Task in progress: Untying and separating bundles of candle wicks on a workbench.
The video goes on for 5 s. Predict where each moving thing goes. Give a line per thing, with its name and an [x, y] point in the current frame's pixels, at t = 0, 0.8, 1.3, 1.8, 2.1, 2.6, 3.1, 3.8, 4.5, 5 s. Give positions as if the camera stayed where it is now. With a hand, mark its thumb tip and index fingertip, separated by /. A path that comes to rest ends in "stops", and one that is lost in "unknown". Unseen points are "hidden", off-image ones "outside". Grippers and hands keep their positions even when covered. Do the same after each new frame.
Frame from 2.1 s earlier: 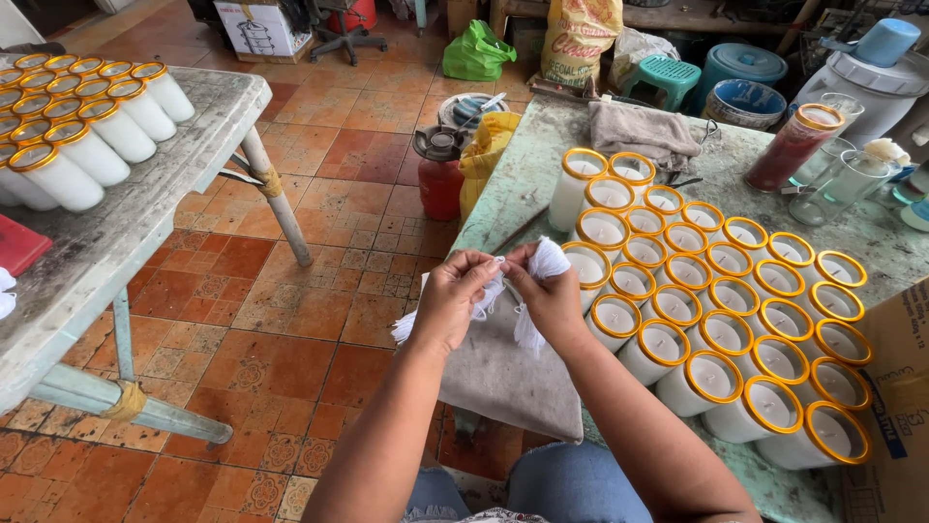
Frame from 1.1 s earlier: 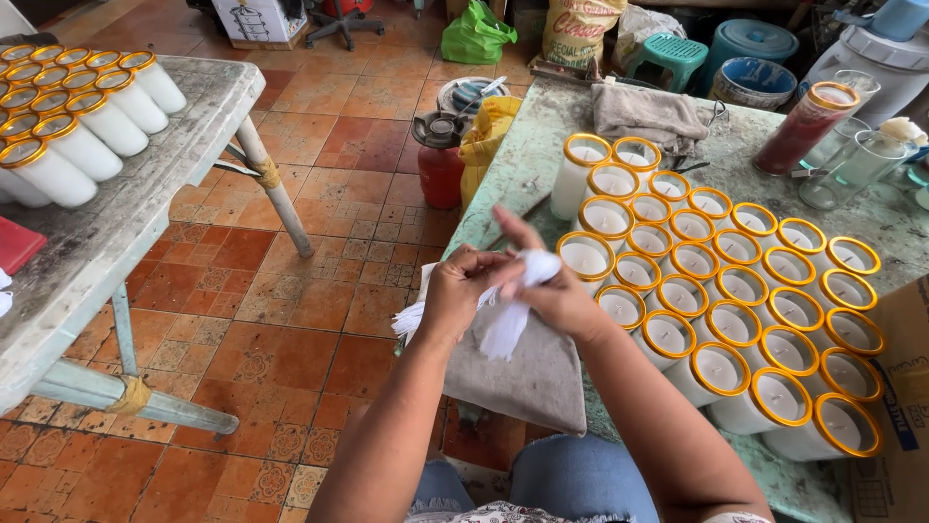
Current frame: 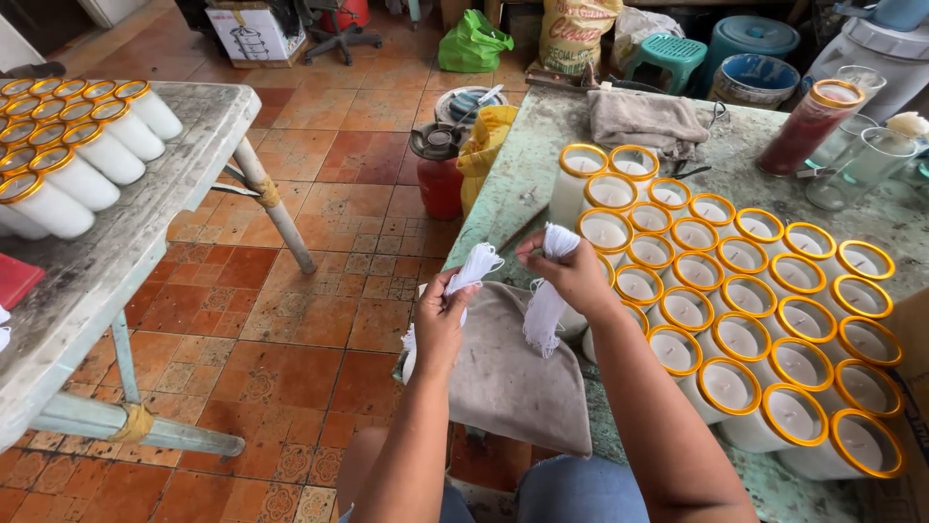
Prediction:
loose bundle of white wicks: [456, 288] [461, 297] [465, 304] [423, 312] [286, 338] [449, 335] stops
left hand: [471, 286]/[465, 269] [466, 283]/[463, 271] [479, 282]/[480, 274] [428, 287]/[422, 271] [274, 300]/[264, 294] [495, 260]/[490, 241] [488, 299]/[496, 297] [524, 309]/[535, 287] [460, 378]/[469, 375] [481, 348]/[479, 346]
right hand: [520, 259]/[516, 252] [524, 254]/[528, 257] [508, 282]/[514, 266] [539, 240]/[540, 242] [543, 231]/[548, 236] [528, 248]/[534, 246] [544, 230]/[546, 235] stops

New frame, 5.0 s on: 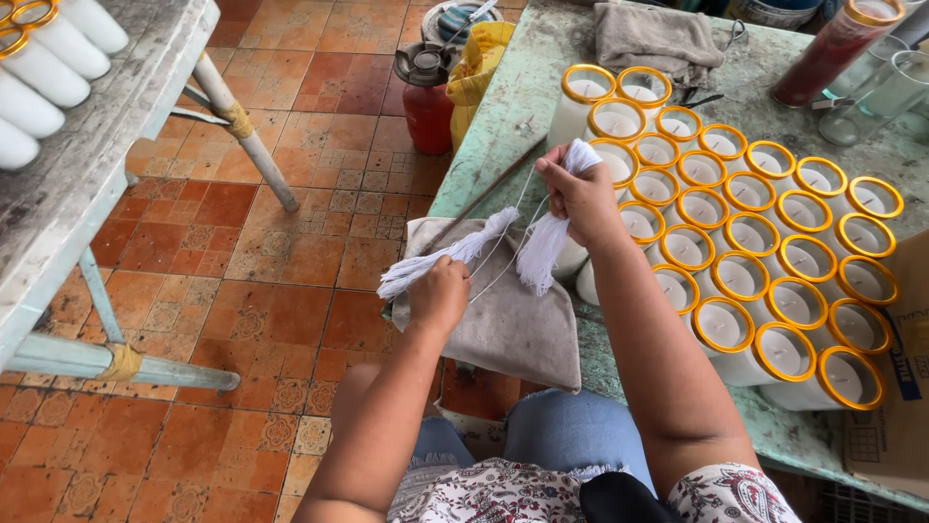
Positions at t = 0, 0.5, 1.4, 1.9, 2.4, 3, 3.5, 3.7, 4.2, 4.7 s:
folded bundle of white wicks: [553, 221] [551, 221] [574, 204] [507, 242] [502, 275] [519, 225] [516, 251] [518, 239] [562, 210] [542, 224]
loose bundle of white wicks: [450, 254] [450, 254] [450, 254] [450, 254] [450, 254] [450, 254] [450, 254] [450, 254] [450, 254] [430, 257]
left hand: [468, 283]/[467, 282] [469, 306]/[468, 306] [389, 279]/[387, 279] [487, 213]/[486, 190] [500, 229]/[496, 226] [473, 212]/[471, 207] [483, 214]/[478, 213] [490, 213]/[487, 208] [495, 213]/[498, 202] [479, 232]/[470, 221]
right hand: [537, 164]/[543, 167] [535, 164]/[541, 168] [569, 143]/[580, 125] [478, 215]/[475, 183] [481, 235]/[474, 234] [487, 205]/[486, 209] [487, 204]/[490, 208] [520, 189]/[514, 210] [584, 144]/[579, 109] [523, 163]/[521, 148]

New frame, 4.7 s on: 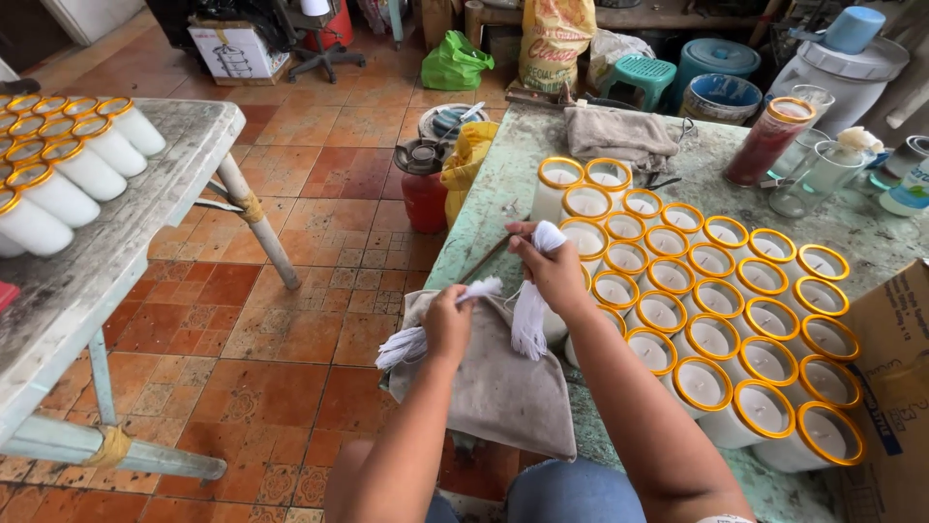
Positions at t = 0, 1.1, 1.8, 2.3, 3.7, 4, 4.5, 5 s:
loose bundle of white wicks: [433, 323] [465, 291] [300, 322] [450, 335] stops
left hand: [477, 301]/[469, 291] [469, 286]/[466, 283] [303, 295]/[300, 295] [521, 260]/[515, 242] [483, 375]/[478, 373] [487, 378]/[482, 377] [395, 338]/[391, 339] [391, 341]/[394, 346]
right hand: [513, 239]/[511, 227] [493, 264]/[498, 253] [514, 252]/[522, 250] [504, 260]/[508, 257] [519, 242]/[525, 242] [522, 240]/[525, 242] [546, 225]/[547, 215] [519, 246]/[520, 226]

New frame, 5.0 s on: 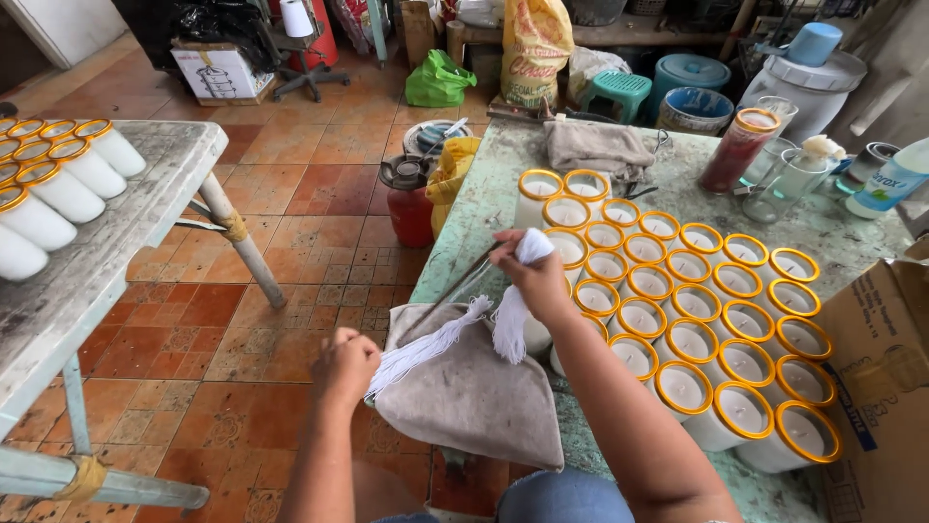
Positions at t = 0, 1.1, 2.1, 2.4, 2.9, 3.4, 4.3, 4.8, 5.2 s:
folded bundle of white wicks: [517, 293] [513, 313] [509, 310] [509, 307] [508, 303] [499, 303] [603, 281] [547, 315] [506, 324]
loose bundle of white wicks: [427, 346] [427, 346] [427, 346] [427, 346] [427, 346] [427, 346] [427, 346] [408, 361] [398, 354]
left hand: [374, 356]/[377, 361] [511, 270]/[509, 264] [478, 265]/[475, 262] [483, 266]/[482, 267] [476, 267]/[476, 265] [482, 262]/[480, 255] [533, 341]/[505, 299] [472, 326]/[459, 301] [447, 333]/[442, 323]
right hand: [495, 257]/[495, 238] [494, 265]/[494, 273] [488, 264]/[494, 271] [483, 265]/[486, 265] [496, 250]/[493, 262] [483, 280]/[488, 290] [635, 217]/[661, 176] [547, 255]/[565, 204] [470, 302]/[464, 297]

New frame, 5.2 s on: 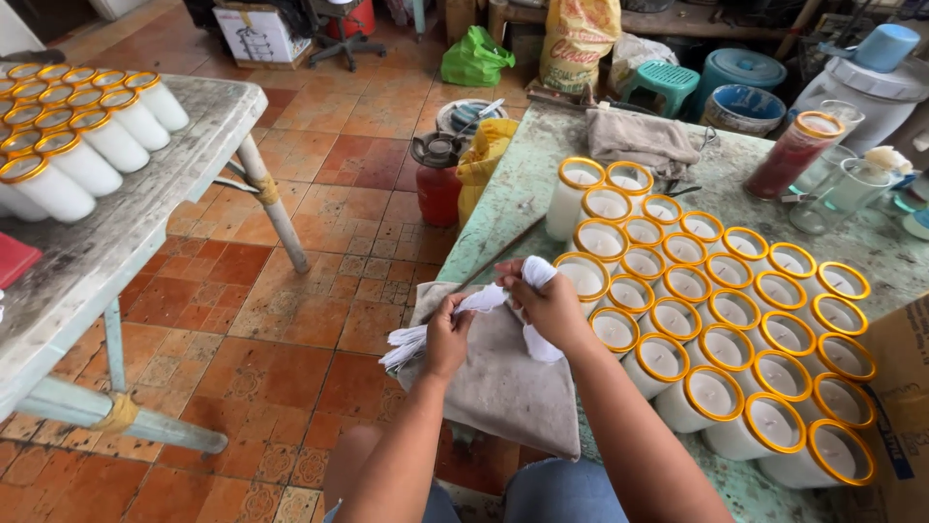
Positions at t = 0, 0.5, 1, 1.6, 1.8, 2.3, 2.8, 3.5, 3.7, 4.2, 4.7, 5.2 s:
folded bundle of white wicks: [539, 305] [515, 329] [554, 297] [502, 338] [542, 307] [567, 324] [592, 299] [585, 308] [586, 309] [621, 305] [536, 304] [536, 330]
loose bundle of white wicks: [436, 323] [430, 317] [434, 326] [445, 295] [405, 316] [457, 327] stops
left hand: [475, 310]/[471, 300] [447, 297]/[455, 299] [455, 304]/[461, 296] [446, 277]/[453, 277] [405, 282]/[409, 281] [478, 264]/[504, 260] [469, 360]/[470, 357] [503, 363]/[502, 361] [507, 366]/[504, 364] [445, 324]/[438, 323] [502, 272]/[512, 259] [514, 284]/[514, 283]
right hand: [505, 280]/[499, 275] [493, 303]/[490, 293] [537, 248]/[536, 258] [480, 290]/[475, 293] [567, 239]/[557, 242] [522, 301]/[521, 303] [575, 262]/[576, 254] [565, 272]/[564, 265] [566, 273]/[564, 267] [620, 229]/[624, 235] [512, 291]/[513, 286] [519, 287]/[515, 293]

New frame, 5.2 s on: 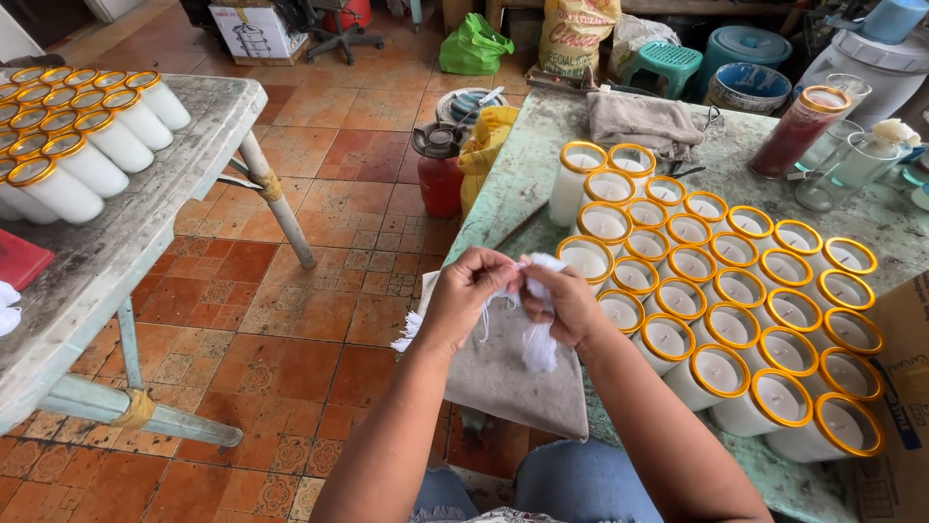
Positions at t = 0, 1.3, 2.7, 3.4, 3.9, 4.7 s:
folded bundle of white wicks: [540, 309] [544, 286] [557, 317] [647, 274] [563, 302] [590, 294]
loose bundle of white wicks: [417, 328] [417, 328] [470, 271] [410, 279] [424, 326] [424, 326]
left hand: [517, 264]/[517, 263] [503, 261]/[502, 259] [475, 264]/[471, 265] [401, 243]/[408, 232] [506, 280]/[518, 284] [471, 337]/[472, 340]
right hand: [522, 268]/[518, 274] [517, 257]/[518, 262] [515, 284]/[519, 274] [648, 223]/[643, 220] [558, 260]/[549, 258] [571, 259]/[568, 256]

